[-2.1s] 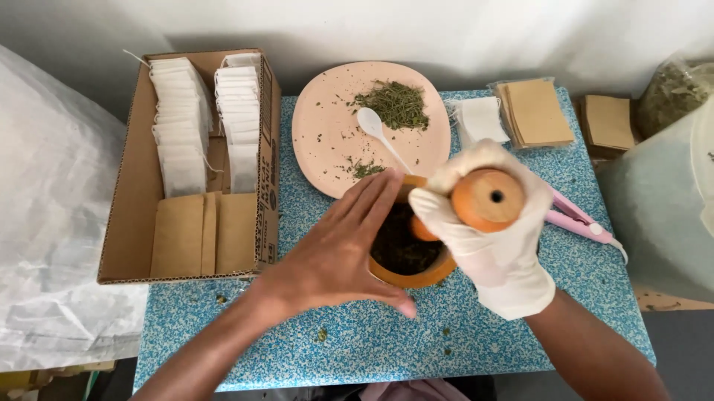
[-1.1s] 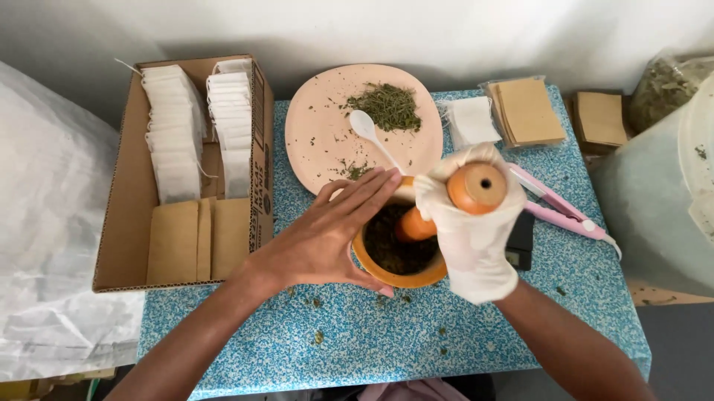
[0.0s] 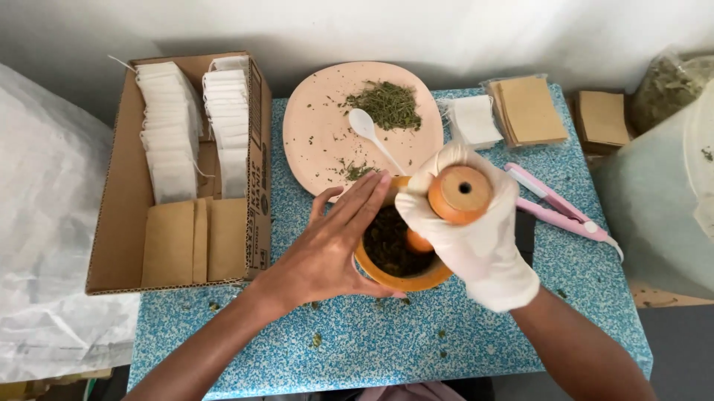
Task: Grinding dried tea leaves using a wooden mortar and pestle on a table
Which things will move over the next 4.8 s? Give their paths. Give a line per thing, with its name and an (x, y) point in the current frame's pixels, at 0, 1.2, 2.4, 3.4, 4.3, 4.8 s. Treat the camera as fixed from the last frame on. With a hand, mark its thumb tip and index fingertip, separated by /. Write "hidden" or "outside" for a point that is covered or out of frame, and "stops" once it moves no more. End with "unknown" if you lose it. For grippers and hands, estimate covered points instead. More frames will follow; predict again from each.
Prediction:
wooden pestle: (443, 213) (424, 212) (453, 196) (465, 204) (463, 203) (465, 194)
right hand: (406, 196)/(425, 183) (394, 203)/(419, 186) (406, 181)/(432, 172) (434, 183)/(450, 160) (433, 180)/(454, 148) (461, 176)/(481, 158)

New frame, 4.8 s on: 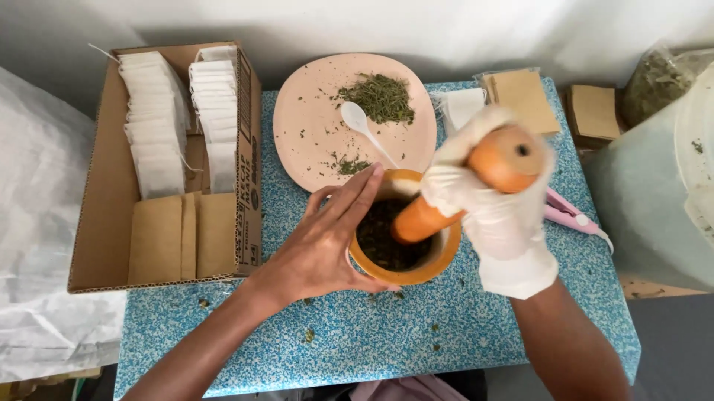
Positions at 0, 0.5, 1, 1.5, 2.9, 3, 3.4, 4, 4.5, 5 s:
wooden pestle: (457, 192) (436, 179) (399, 195) (444, 204) (370, 216) (391, 199) (398, 225) (387, 221) (399, 200) (411, 201)
left hand: (393, 301)/(377, 172) (392, 303)/(372, 172) (389, 303)/(372, 173) (392, 301)/(371, 171) (389, 302)/(385, 199) (392, 300)/(383, 191) (394, 299)/(373, 177) (385, 302)/(388, 197) (388, 302)/(376, 176) (386, 301)/(375, 177)
right hand: (453, 172)/(474, 154) (404, 160)/(419, 147) (377, 176)/(391, 164) (413, 187)/(431, 181) (340, 237)/(350, 228) (356, 199)/(366, 193) (355, 220)/(368, 212) (341, 211)/(353, 208) (374, 184)/(385, 171) (366, 175)/(390, 177)

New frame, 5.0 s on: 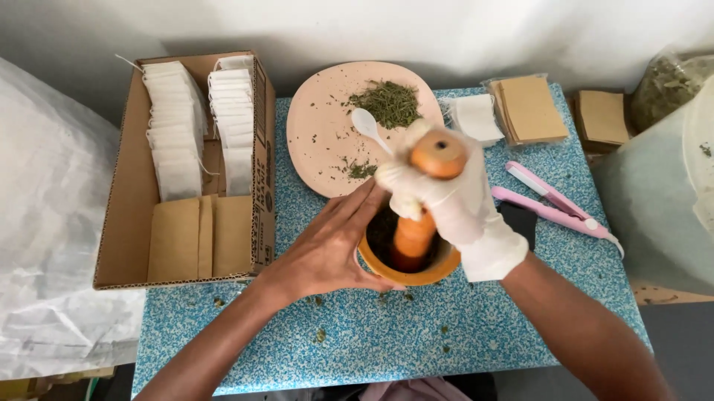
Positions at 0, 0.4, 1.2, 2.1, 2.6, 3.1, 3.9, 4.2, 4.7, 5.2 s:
wooden pestle: (424, 200) (414, 191) (428, 208) (407, 210) (416, 198) (423, 204) (407, 222) (428, 207) (427, 225) (480, 194)
left hand: (398, 300)/(388, 179) (399, 300)/(395, 188) (393, 296)/(391, 184) (392, 299)/(394, 193) (392, 296)/(394, 188) (389, 297)/(392, 185) (389, 294)/(389, 188) (393, 297)/(384, 174) stops
right hand: (381, 175)/(404, 177) (367, 175)/(392, 173) (374, 195)/(397, 194) (363, 191)/(380, 192) (377, 185)/(394, 187) (380, 177)/(401, 175) (370, 214)/(383, 207) (397, 180)/(407, 176) (394, 217)/(404, 214) (465, 166)/(496, 154)

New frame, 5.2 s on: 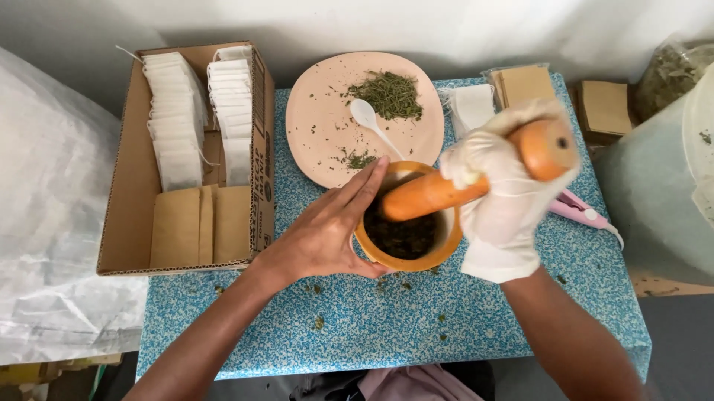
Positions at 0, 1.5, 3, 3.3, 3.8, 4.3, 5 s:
wooden pestle: (471, 180) (461, 189) (437, 194) (428, 197) (407, 190) (426, 193) (420, 187)
left hand: (386, 283)/(379, 162) (387, 285)/(379, 160) (417, 282)/(385, 176) (409, 283)/(383, 166) (387, 285)/(393, 165) (388, 287)/(384, 160) (391, 285)/(376, 159)
right hand: (457, 153)/(487, 140) (439, 178)/(448, 159) (402, 193)/(415, 174) (393, 191)/(406, 177) (373, 184)/(390, 170) (397, 188)/(409, 177) (395, 166)/(413, 151)

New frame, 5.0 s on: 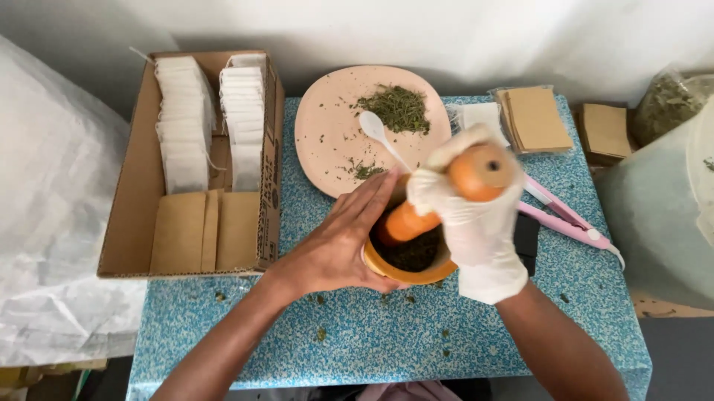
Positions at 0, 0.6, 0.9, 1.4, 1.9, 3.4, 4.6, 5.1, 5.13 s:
wooden pestle: (438, 202) (443, 203) (436, 197) (429, 207) (450, 205) (445, 158) (309, 122) (318, 192) (320, 195)
left hand: (400, 298)/(391, 171) (393, 296)/(400, 174) (405, 297)/(392, 178) (412, 297)/(387, 185) (410, 298)/(385, 180) (449, 194)/(425, 148) (362, 156)/(323, 125) (339, 195)/(308, 175) (339, 196)/(308, 176)
right hand: (414, 180)/(433, 165) (407, 191)/(422, 181) (394, 184)/(413, 172) (387, 198)/(405, 190) (399, 205)/(413, 199) (464, 196)/(490, 130) (444, 208)/(441, 190) (437, 191)/(434, 174) (434, 190)/(433, 173)

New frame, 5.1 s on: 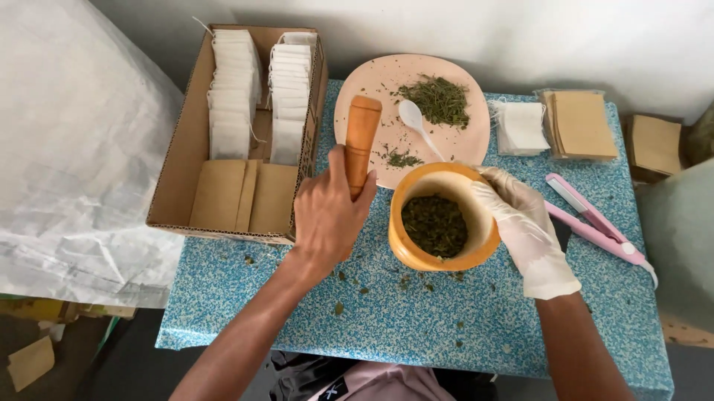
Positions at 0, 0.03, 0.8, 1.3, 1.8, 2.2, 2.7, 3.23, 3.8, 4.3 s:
wooden pestle: (356, 167) (356, 171) (325, 153) stops
wooden mortar: (444, 217) (444, 218) (444, 219) (443, 220) (446, 220) (456, 234) (457, 232) (417, 158) (409, 138) (404, 134)
pink plate with dried leaves: (412, 123) (412, 123) (412, 123) (412, 123) (412, 123) (412, 123) (412, 123) (424, 147) (429, 202) (432, 226)
white plastic spoon: (419, 127) (419, 127) (419, 127) (419, 127) (419, 127) (419, 127) (419, 127) (434, 183) (442, 216) (443, 227)
left hand: (371, 177)/(343, 154) (370, 178)/(342, 156) (346, 144)/(327, 112) (355, 171)/(359, 135) (375, 188)/(387, 176) (388, 198)/(408, 193) (426, 308)/(417, 175) (423, 223)/(363, 112) (417, 195)/(355, 105) (414, 187)/(357, 105)
right hand: (468, 183)/(467, 167) (466, 181)/(466, 166) (464, 181)/(465, 167) (465, 188)/(467, 171) (472, 201)/(481, 227) (484, 215)/(505, 248) (499, 209)/(487, 219) (430, 222)/(425, 207) (439, 288)/(410, 262) (434, 249)/(438, 229)

